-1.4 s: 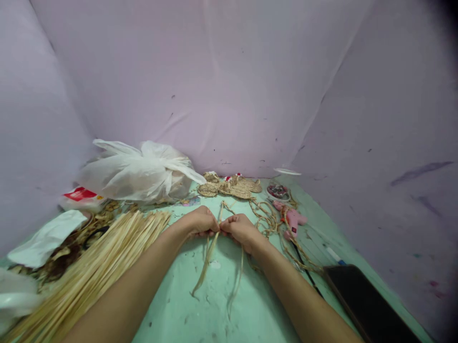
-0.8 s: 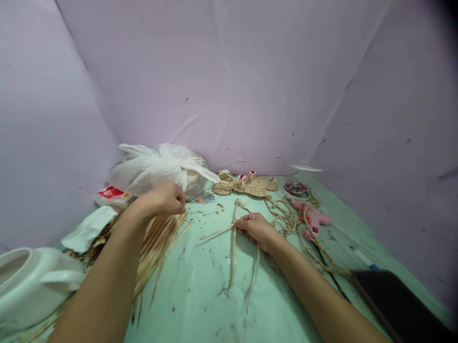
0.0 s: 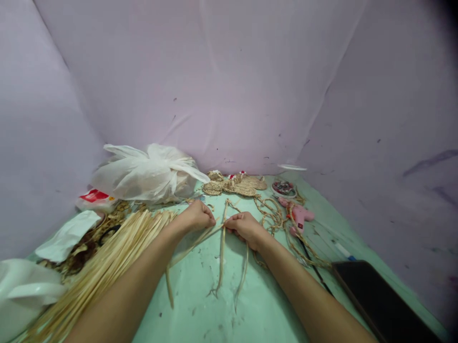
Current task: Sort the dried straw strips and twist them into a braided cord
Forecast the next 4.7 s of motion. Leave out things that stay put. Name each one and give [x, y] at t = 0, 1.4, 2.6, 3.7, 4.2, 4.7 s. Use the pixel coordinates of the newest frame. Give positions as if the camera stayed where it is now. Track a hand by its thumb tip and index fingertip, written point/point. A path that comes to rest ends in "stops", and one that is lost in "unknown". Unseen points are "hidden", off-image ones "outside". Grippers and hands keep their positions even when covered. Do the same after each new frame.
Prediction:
dried straw strip: [192, 248] [255, 277] hidden hidden hidden hidden
left hand: [213, 225]/[213, 228] [230, 226]/[229, 229] [225, 227]/[224, 229] [224, 226]/[219, 225] [222, 228]/[221, 229] [222, 228]/[224, 230]

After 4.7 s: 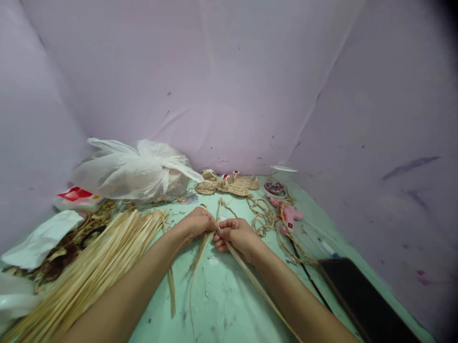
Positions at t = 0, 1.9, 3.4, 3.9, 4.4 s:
left hand: [216, 229]/[217, 230] [217, 229]/[216, 234] [216, 230]/[212, 231] [212, 233]/[210, 236] [222, 246]/[219, 245]
right hand: [218, 234]/[218, 229] [222, 232]/[222, 230] [223, 246]/[226, 253] [219, 234]/[220, 236] [223, 235]/[222, 233]

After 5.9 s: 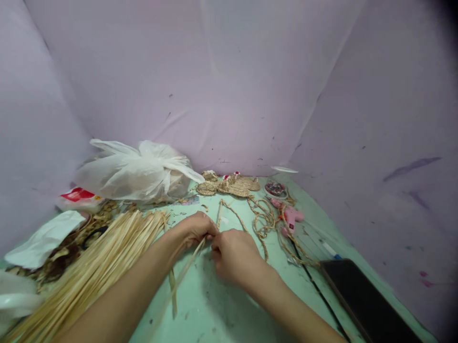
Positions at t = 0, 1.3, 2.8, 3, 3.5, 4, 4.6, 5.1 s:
left hand: [214, 236]/[214, 235] [221, 248]/[221, 247] [215, 238]/[213, 233] [216, 237]/[212, 234] [216, 238]/[212, 237] [209, 239]/[207, 242] [184, 222]/[174, 227] [215, 249]/[213, 255]
right hand: [218, 254]/[218, 255] [221, 235]/[221, 233] [220, 250]/[217, 248] [219, 255]/[219, 255] [216, 236]/[218, 239] [217, 236]/[217, 239] [217, 236]/[218, 239] [221, 238]/[222, 239]

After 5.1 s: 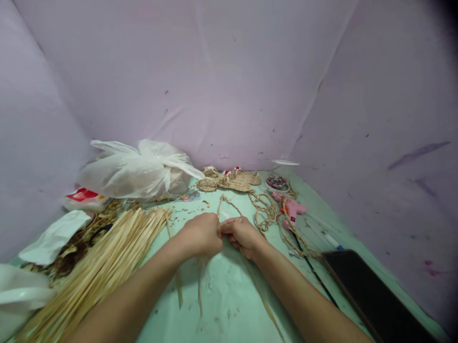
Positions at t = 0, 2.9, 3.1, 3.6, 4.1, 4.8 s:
braided straw cord with loose ends: [219, 227] [218, 231] [215, 235] [218, 232] [215, 236] [214, 237]
left hand: [216, 244]/[215, 249] [214, 244]/[212, 246] [211, 230]/[213, 233] [213, 240]/[211, 241] [214, 240]/[211, 239] [211, 241]/[209, 244]
right hand: [222, 232]/[222, 233] [221, 239]/[222, 239] [220, 239]/[221, 239] [225, 238]/[221, 241] [219, 261]/[216, 264] [218, 238]/[218, 239]

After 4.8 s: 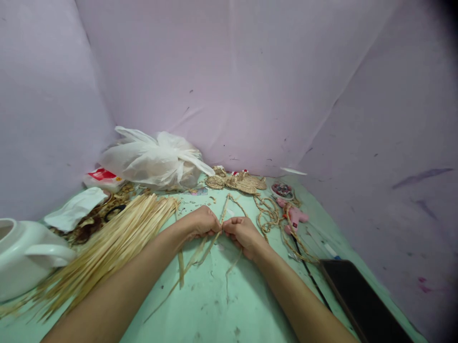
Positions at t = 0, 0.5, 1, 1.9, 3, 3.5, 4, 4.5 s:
dried straw strip: [180, 257] [180, 257] [180, 257] [180, 257] hidden [184, 261] [184, 285] [227, 283]
left hand: [218, 231]/[216, 233] [230, 251]/[231, 247] [225, 230]/[224, 235] [222, 232]/[221, 231] unknown

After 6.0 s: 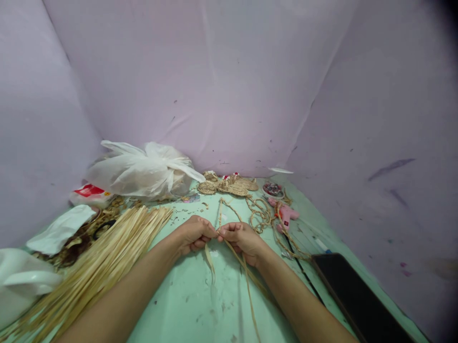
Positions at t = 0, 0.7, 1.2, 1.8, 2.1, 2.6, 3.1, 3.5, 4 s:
left hand: [216, 236]/[213, 235] [218, 239]/[217, 239] [218, 241]/[218, 243] [215, 237]/[214, 237] [214, 239]/[213, 239] [215, 236]/[213, 237] [212, 239]/[213, 240] [208, 240]/[209, 244] [222, 246]/[217, 247]
right hand: [218, 233]/[221, 238] [225, 238]/[221, 239] [229, 243]/[228, 246] unknown

